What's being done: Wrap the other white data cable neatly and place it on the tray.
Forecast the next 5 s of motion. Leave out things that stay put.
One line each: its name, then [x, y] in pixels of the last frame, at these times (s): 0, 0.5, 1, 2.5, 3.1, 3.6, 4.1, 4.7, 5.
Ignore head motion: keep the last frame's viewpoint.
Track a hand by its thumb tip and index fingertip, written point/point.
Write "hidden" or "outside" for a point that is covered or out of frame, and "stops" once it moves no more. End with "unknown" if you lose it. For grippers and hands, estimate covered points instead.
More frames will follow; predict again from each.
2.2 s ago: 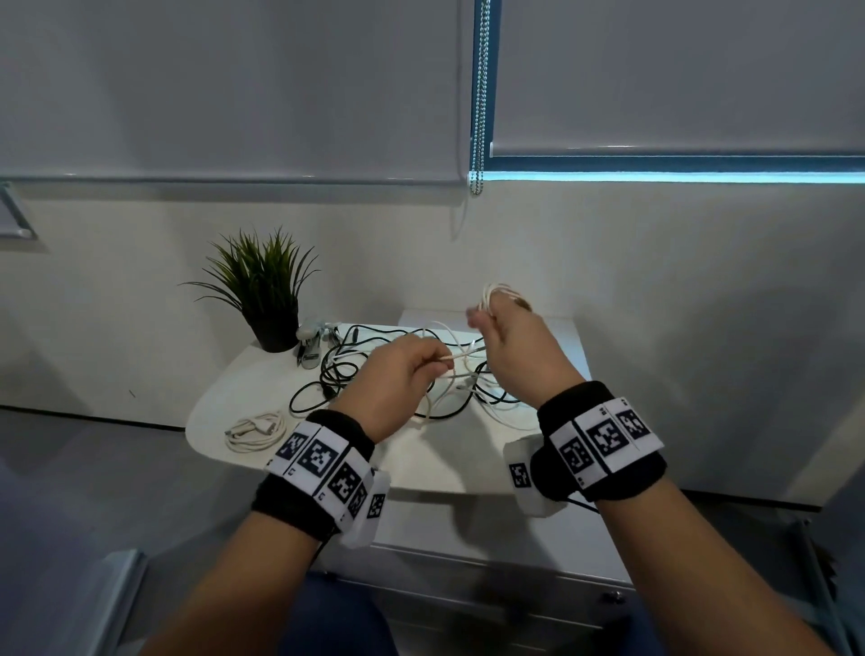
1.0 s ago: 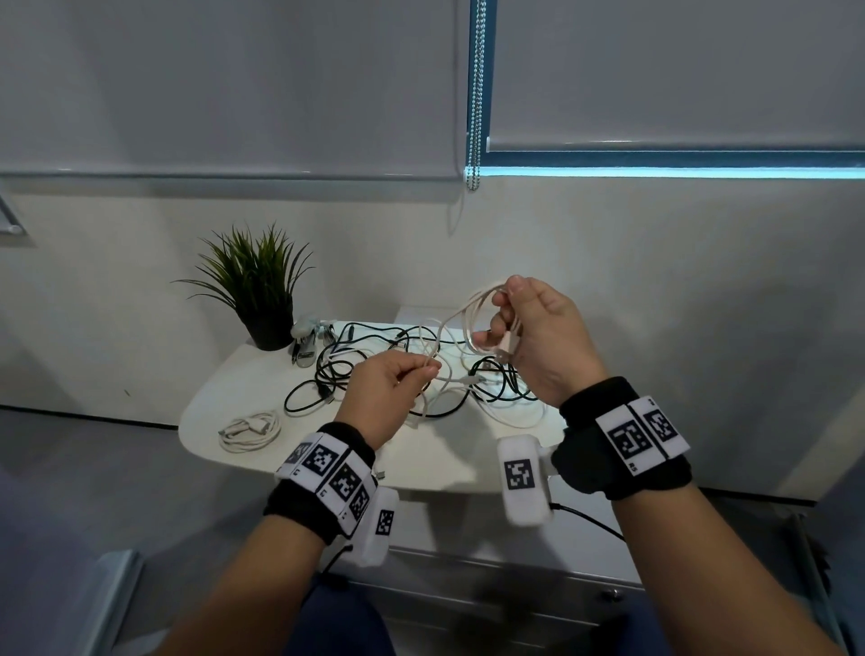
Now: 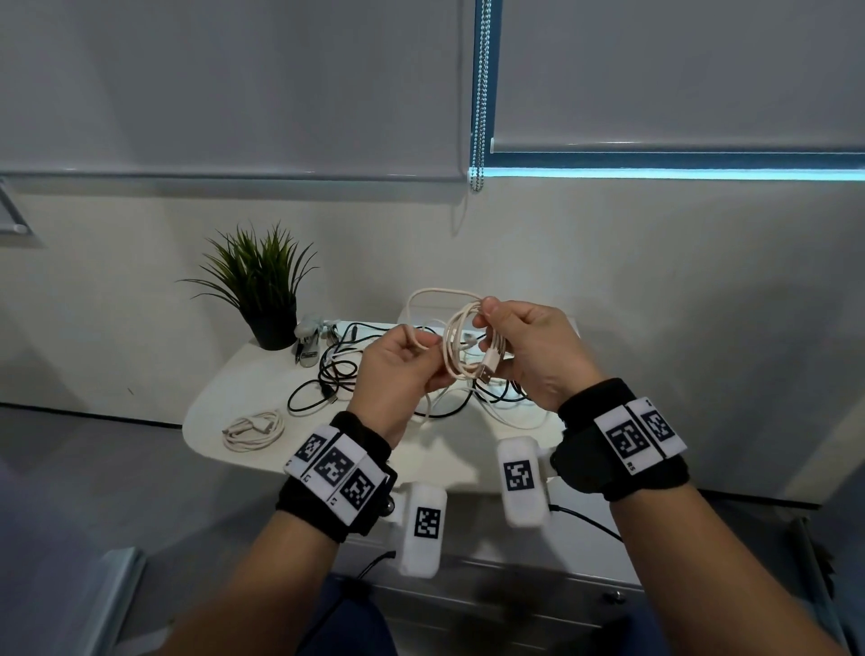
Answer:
white data cable: [466, 338] [455, 338] [468, 327] [469, 314] [434, 313] [431, 310] [455, 326] [449, 333] [457, 340]
left hand: [452, 345]/[443, 342] [468, 351]/[458, 345] [473, 410]/[469, 387] [459, 341]/[456, 327] [415, 310]/[428, 321] [410, 308]/[423, 324] [432, 327]/[445, 329] [426, 329]/[441, 336] [437, 338]/[452, 342]
right hand: [481, 298]/[474, 325] [475, 302]/[470, 328] [488, 299]/[480, 316] [492, 296]/[484, 317] [473, 347]/[474, 321] [463, 349]/[457, 335] [484, 324]/[484, 324] [476, 337]/[464, 326] [455, 336]/[478, 310]

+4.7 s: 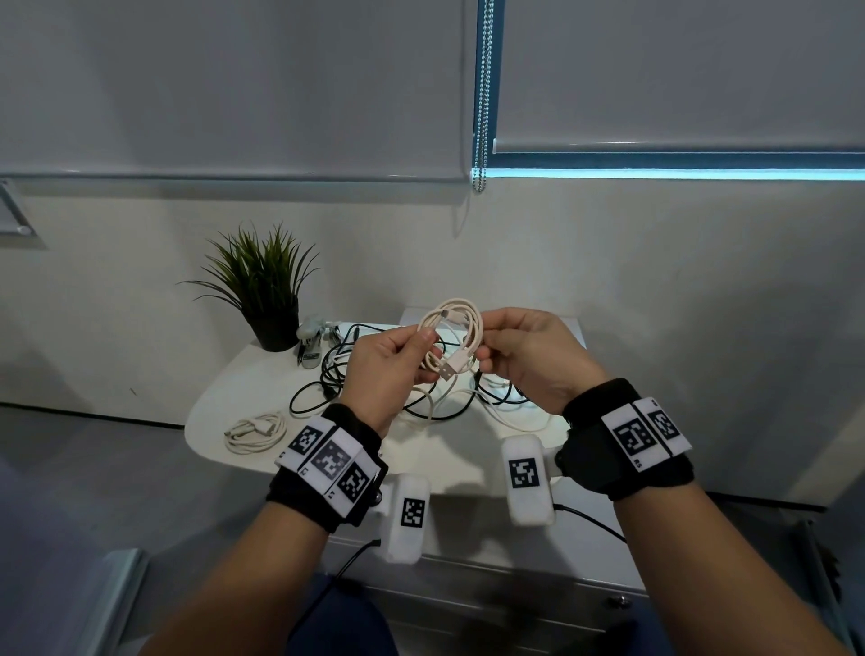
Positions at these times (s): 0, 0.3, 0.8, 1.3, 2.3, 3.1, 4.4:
white data cable: [451, 335] [460, 343] [469, 351] [469, 354] [461, 368] [450, 371] [444, 369]
left hand: [429, 331]/[443, 339] [439, 340]/[455, 344] [451, 351]/[467, 346] [454, 349]/[458, 334] [443, 344]/[448, 341] [436, 342]/[438, 346] [426, 360]/[430, 352]
right hand: [479, 340]/[467, 328] [458, 339]/[481, 312] [484, 316]/[479, 315] [478, 315]/[477, 309] [488, 345]/[457, 331] [465, 344]/[448, 332] [460, 339]/[446, 331]

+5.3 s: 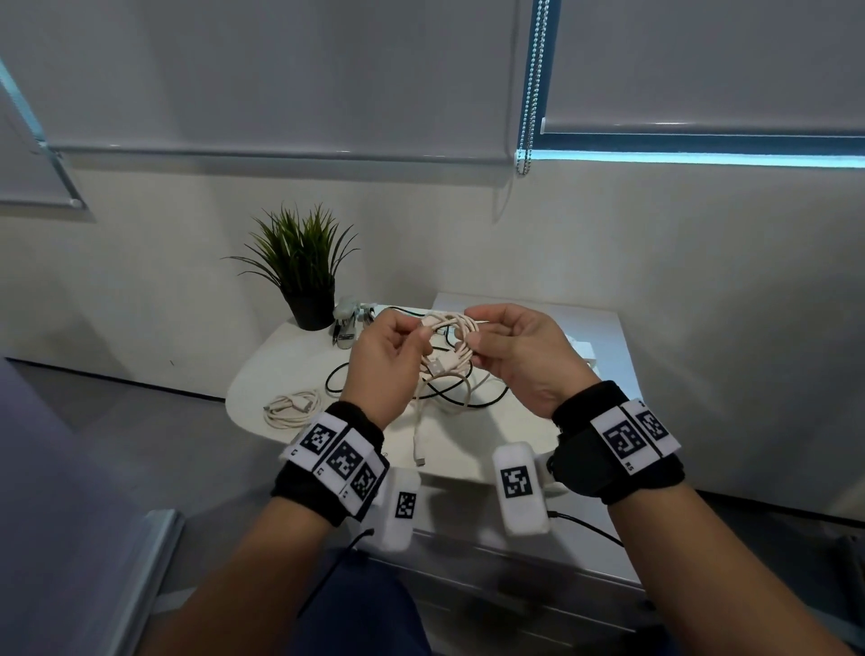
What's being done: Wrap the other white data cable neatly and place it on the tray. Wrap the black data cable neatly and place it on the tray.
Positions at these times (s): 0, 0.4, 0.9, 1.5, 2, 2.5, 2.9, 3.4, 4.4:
white data cable: [447, 345] [368, 354] [262, 374] [277, 368] [275, 375] stops
black data cable: [338, 379] [338, 379] [338, 379] [358, 371] [412, 272] [469, 280] [478, 255] [518, 270] [480, 283]
left hand: [424, 327]/[425, 333] [346, 343]/[342, 343] [248, 372]/[235, 365] [279, 376]/[274, 374] [355, 333]/[351, 317] [443, 323]/[453, 316] [396, 255]/[409, 264] [451, 357]/[460, 350] [449, 269]/[450, 271]
right hand: [467, 338]/[466, 317] [412, 344]/[413, 330] [360, 393]/[345, 373] [375, 389]/[372, 390] [453, 260]/[449, 266] [520, 254]/[514, 255] [529, 292]/[520, 274] [605, 230]/[577, 257] [493, 304]/[500, 358]

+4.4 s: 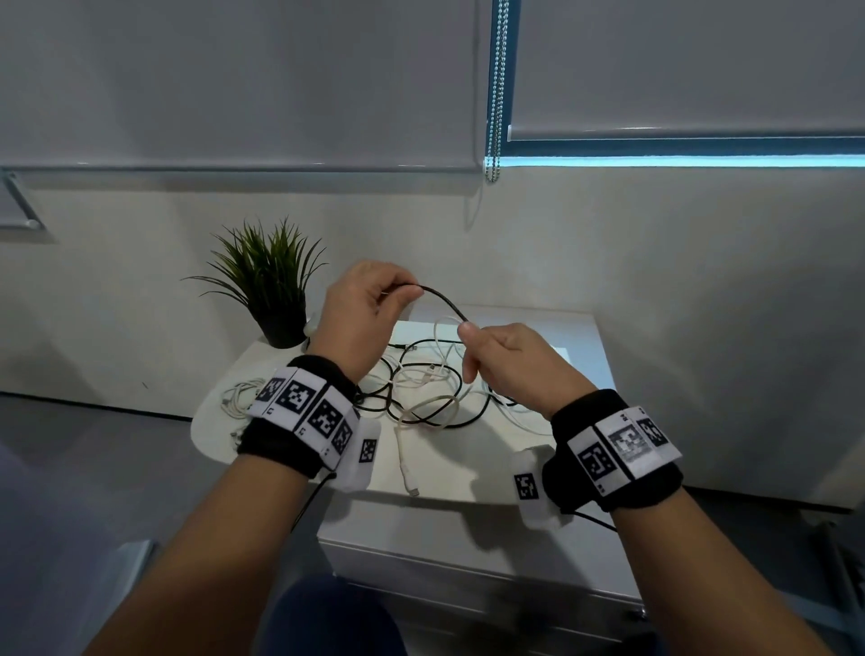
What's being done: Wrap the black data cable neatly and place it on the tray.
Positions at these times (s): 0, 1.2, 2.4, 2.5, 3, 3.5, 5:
black data cable: [443, 299] [445, 313] [492, 302] [480, 311] [456, 359] [462, 343] [458, 345]
left hand: [414, 284]/[415, 286] [413, 281]/[421, 281] [464, 383]/[457, 392] [456, 370]/[450, 375] [419, 326]/[430, 335] [446, 333]/[472, 343] [432, 339]/[444, 336]
right hand: [460, 319]/[469, 375] [461, 316]/[462, 354] [479, 297]/[474, 302] [467, 321]/[477, 337] [443, 349]/[469, 368] [480, 304]/[474, 337] [473, 327]/[467, 334]

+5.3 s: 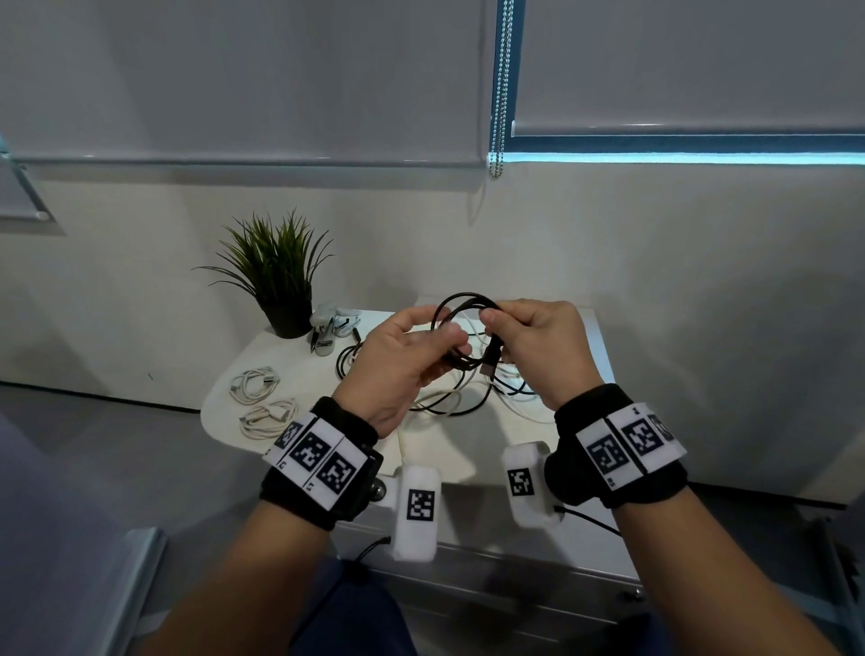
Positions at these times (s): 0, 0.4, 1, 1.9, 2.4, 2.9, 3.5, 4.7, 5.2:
black data cable: [468, 331] [477, 318] [472, 330] [473, 333] [475, 328] [467, 322] stops
left hand: [453, 321]/[450, 311] [438, 317]/[447, 317] [462, 331]/[451, 314] [458, 359]/[444, 339] [419, 315]/[427, 320] [399, 311]/[405, 313] [443, 323]/[456, 315] [469, 355]/[465, 334] [442, 335]/[437, 328]
right hand: [482, 309]/[472, 314] [497, 295]/[493, 301] [487, 310]/[478, 315] [488, 311]/[480, 316] [498, 316]/[487, 325] [489, 309]/[477, 306] [493, 296]/[484, 297] [492, 292]/[482, 301] [481, 310]/[474, 325]

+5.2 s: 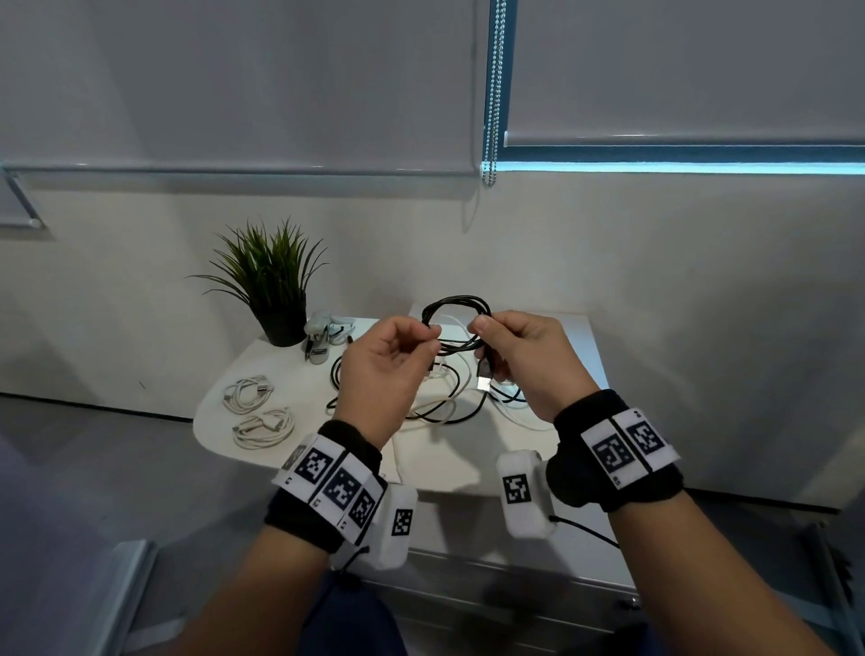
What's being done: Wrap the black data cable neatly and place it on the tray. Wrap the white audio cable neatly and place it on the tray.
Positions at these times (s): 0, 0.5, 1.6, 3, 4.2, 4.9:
black data cable: [457, 326] [454, 313] [454, 312] [292, 379] [314, 382] [314, 382]
white audio cable: [438, 392] [438, 392] [438, 392] [438, 392] [444, 361] [476, 308]
left hand: [436, 344]/[431, 337] [449, 356]/[443, 339] [450, 336]/[437, 321] [275, 387]/[273, 373] [391, 409]/[394, 408] [443, 402]/[441, 421]
right hand: [476, 319]/[468, 334] [478, 331]/[473, 314] [469, 325]/[472, 303] [385, 418]/[386, 433] [481, 345]/[481, 343] [516, 296]/[518, 309]

